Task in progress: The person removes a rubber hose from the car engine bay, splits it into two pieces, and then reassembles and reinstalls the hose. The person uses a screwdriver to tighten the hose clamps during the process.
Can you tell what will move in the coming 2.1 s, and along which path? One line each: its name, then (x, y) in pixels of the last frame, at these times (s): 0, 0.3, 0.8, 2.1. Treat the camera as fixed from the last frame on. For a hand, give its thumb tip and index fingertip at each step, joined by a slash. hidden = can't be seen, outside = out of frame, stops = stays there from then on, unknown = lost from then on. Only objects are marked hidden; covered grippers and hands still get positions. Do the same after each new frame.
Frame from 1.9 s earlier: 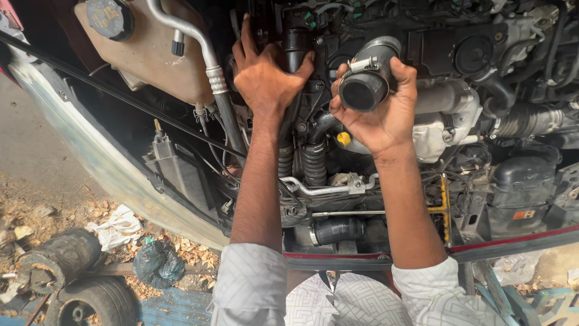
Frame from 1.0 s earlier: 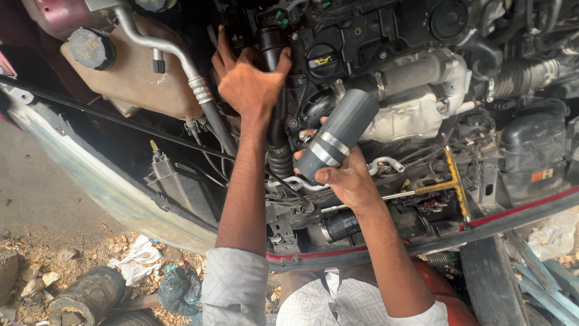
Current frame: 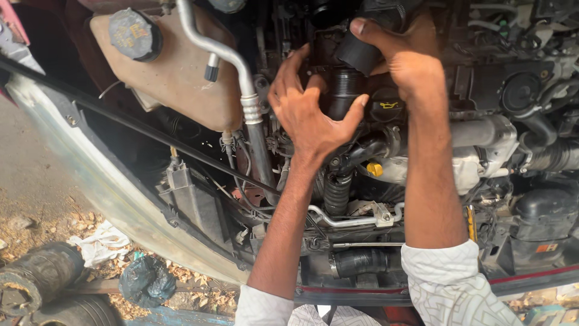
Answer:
matte grey rubber hose with two metal clamps: (375, 32) (367, 32) (372, 26) (349, 30)
left hand: (361, 98)/(326, 90) (371, 98)/(331, 89) (378, 96)/(334, 86) (388, 96)/(341, 93)
right hand: (359, 27)/(376, 17) (354, 30)/(380, 11) (364, 10)/outside (327, 21)/(336, 14)

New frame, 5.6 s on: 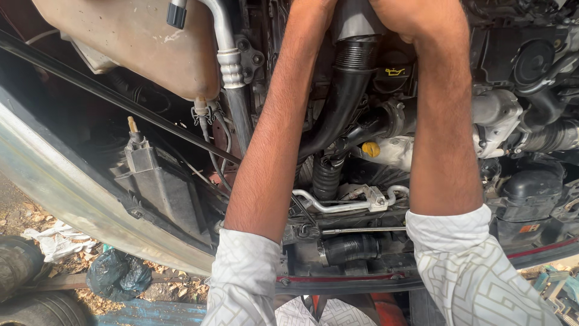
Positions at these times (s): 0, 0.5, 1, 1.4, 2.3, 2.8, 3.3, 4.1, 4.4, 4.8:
matte grey rubber hose with two metal clamps: hidden hidden (438, 126) (434, 289) outside outside outside outside outside outside
glossy black bent rubber hose with one clamp: (350, 249) (350, 249) (350, 249) (352, 248) outside outside outside outside outside outside

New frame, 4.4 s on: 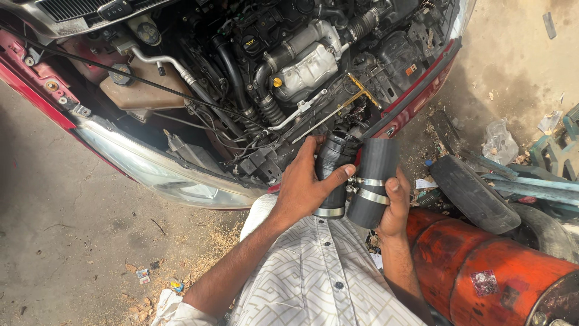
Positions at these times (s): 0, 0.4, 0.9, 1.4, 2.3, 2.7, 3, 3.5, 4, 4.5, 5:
matte grey rubber hose with two metal clamps: (373, 183) (369, 181) (359, 186) (361, 188) (355, 189) (356, 189) (356, 191) (355, 192) (364, 194) (388, 212) (395, 201)
glossy black bent rubber hose with one clamp: (334, 174) (336, 174) (324, 180) (323, 181) (318, 180) (319, 180) (318, 182) (317, 182) (305, 163) (326, 137) (329, 134)
left hand: (353, 169)/(327, 144) (341, 163)/(338, 141) (316, 164)/(326, 155) (311, 165)/(330, 152) (305, 162)/(326, 151) (306, 163)/(327, 153) (303, 164)/(326, 152) (302, 165)/(326, 153) (294, 148)/(300, 145) (333, 134)/(322, 119) (175, 129)/(185, 131)
right hand: (395, 179)/(374, 156) (400, 168)/(374, 157) (385, 171)/(363, 162) (389, 174)/(364, 167) (376, 176)/(362, 156) (377, 176)/(363, 157) (376, 183)/(365, 158) (367, 186)/(364, 157) (382, 177)/(356, 168) (408, 197)/(386, 186) (413, 184)/(392, 177)

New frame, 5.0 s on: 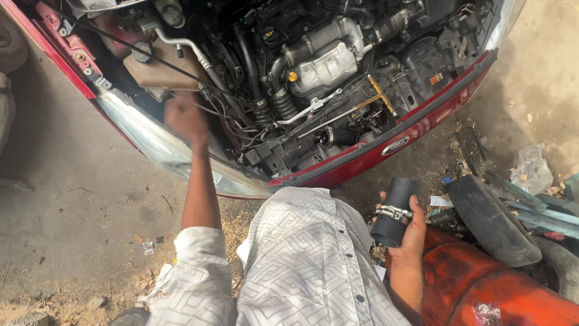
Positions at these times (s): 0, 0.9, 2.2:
matte grey rubber hose with two metal clamps: (394, 212) (358, 194) (389, 146)
left hand: (185, 111)/(196, 114) (167, 210)/(193, 209) (241, 186)/(234, 194)
right hand: (415, 197)/(395, 187) (362, 175)/(357, 169) (375, 145)/(397, 128)

